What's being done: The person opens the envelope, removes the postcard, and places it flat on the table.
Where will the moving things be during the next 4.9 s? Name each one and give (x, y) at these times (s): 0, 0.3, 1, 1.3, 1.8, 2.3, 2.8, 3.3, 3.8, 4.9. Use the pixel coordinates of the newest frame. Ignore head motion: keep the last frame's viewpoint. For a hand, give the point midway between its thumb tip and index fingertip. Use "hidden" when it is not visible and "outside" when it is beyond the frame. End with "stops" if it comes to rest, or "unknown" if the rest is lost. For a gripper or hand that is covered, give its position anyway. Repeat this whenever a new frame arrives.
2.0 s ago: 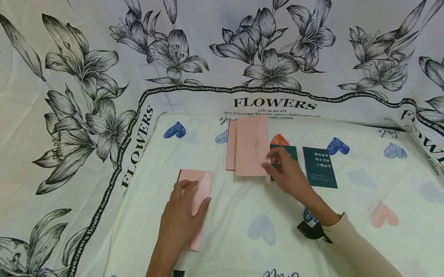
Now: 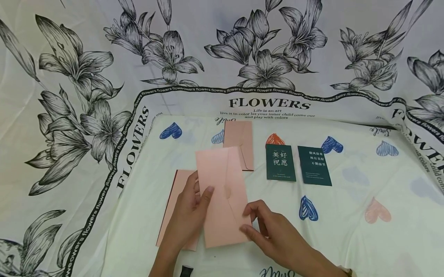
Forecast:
pink envelope: (223, 198) (225, 197) (231, 196) (229, 196) (228, 189) (232, 188) (233, 190) (241, 194) (246, 194) (237, 192)
dark green postcard: hidden hidden hidden hidden (245, 176) (244, 183) (245, 186) (257, 190) (263, 189) (269, 193)
left hand: (204, 178) (206, 177) (220, 184) (218, 183) (212, 181) (209, 180) (210, 180) (221, 185) (219, 183) (210, 181)
right hand: (238, 223) (238, 207) (241, 194) (244, 195) (253, 193) (265, 186) (267, 190) (254, 199) (263, 197) (290, 183)

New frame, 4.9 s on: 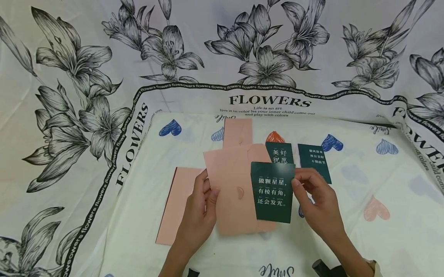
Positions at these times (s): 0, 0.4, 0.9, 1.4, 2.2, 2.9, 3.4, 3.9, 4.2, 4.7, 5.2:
pink envelope: (237, 190) (235, 188) (227, 188) (228, 193) (229, 197) (230, 199) (237, 201) (245, 208) (246, 211) stops
dark green postcard: (273, 192) (299, 181) (297, 189) (286, 200) (284, 206) (281, 207) (278, 196) stops
left hand: (210, 179) (207, 177) (201, 175) (205, 176) (206, 176) (209, 178) (217, 181) (228, 186) (236, 191) (235, 194) (232, 197)
right hand: (290, 181) (320, 173) (314, 179) (299, 191) (297, 192) (296, 195) (283, 197) (269, 210) (265, 214) (262, 215) (261, 217)

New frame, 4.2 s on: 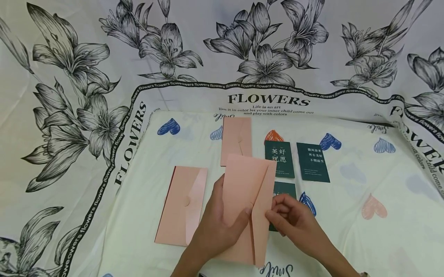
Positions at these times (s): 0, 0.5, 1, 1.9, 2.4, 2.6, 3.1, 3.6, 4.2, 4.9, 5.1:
pink envelope: (246, 209) (245, 210) (244, 212) (233, 208) (188, 195) (181, 196) (185, 201) stops
left hand: (236, 190) (235, 193) (231, 196) (223, 192) (180, 180) (170, 180) (169, 187) (171, 196) (174, 194) stops
right hand: (264, 212) (261, 213) (261, 216) (247, 212) (254, 201) (256, 200) (256, 194) (250, 162) (243, 147) (247, 147) (251, 146)

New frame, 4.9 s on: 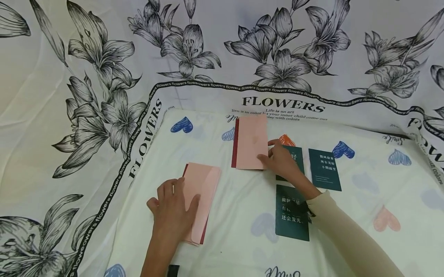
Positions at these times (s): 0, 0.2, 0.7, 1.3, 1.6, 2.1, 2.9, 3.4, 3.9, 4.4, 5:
pink envelope: (252, 142) (256, 139) (258, 149) (263, 174) (259, 186) (255, 197) (263, 203) (259, 199) (258, 198) (259, 197) (262, 198)
left hand: (185, 190) (186, 189) (209, 188) (237, 189) (238, 187) (235, 184) (247, 192) (243, 189) (237, 188) (232, 186) (234, 186)
right hand: (259, 150) (264, 148) (267, 161) (271, 190) (266, 202) (262, 213) (264, 202) (267, 206) (274, 202) (285, 198) (285, 202)

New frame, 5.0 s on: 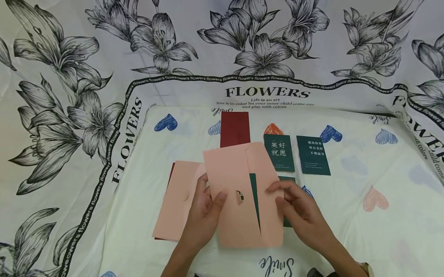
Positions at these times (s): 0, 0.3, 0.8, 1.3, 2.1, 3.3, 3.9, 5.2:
pink envelope: (241, 195) (243, 192) (243, 191) (238, 192) (234, 191) (237, 195) (240, 198) (261, 212)
dark green postcard: (255, 195) (261, 192) (262, 196) (263, 198) (270, 194) (327, 194) (326, 201) (325, 202)
left hand: (217, 183) (220, 185) (221, 184) (217, 183) (216, 181) (216, 181) (218, 182) (247, 194)
right hand: (270, 195) (262, 195) (262, 195) (268, 192) (287, 188) (343, 186) (339, 194) (270, 213)

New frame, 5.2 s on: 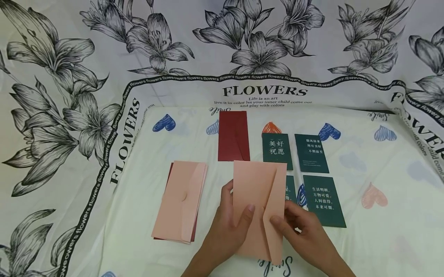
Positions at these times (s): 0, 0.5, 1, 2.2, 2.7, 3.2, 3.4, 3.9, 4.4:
pink envelope: (258, 211) (257, 210) (260, 207) (237, 201) (189, 190) (176, 196) (177, 197) (183, 199) (182, 202)
left hand: (244, 192) (246, 197) (240, 194) (225, 189) (176, 178) (162, 181) (163, 182) (165, 187) (168, 186)
right hand: (267, 211) (265, 209) (266, 209) (256, 208) (264, 203) (265, 204) (264, 203) (256, 188) (244, 146)

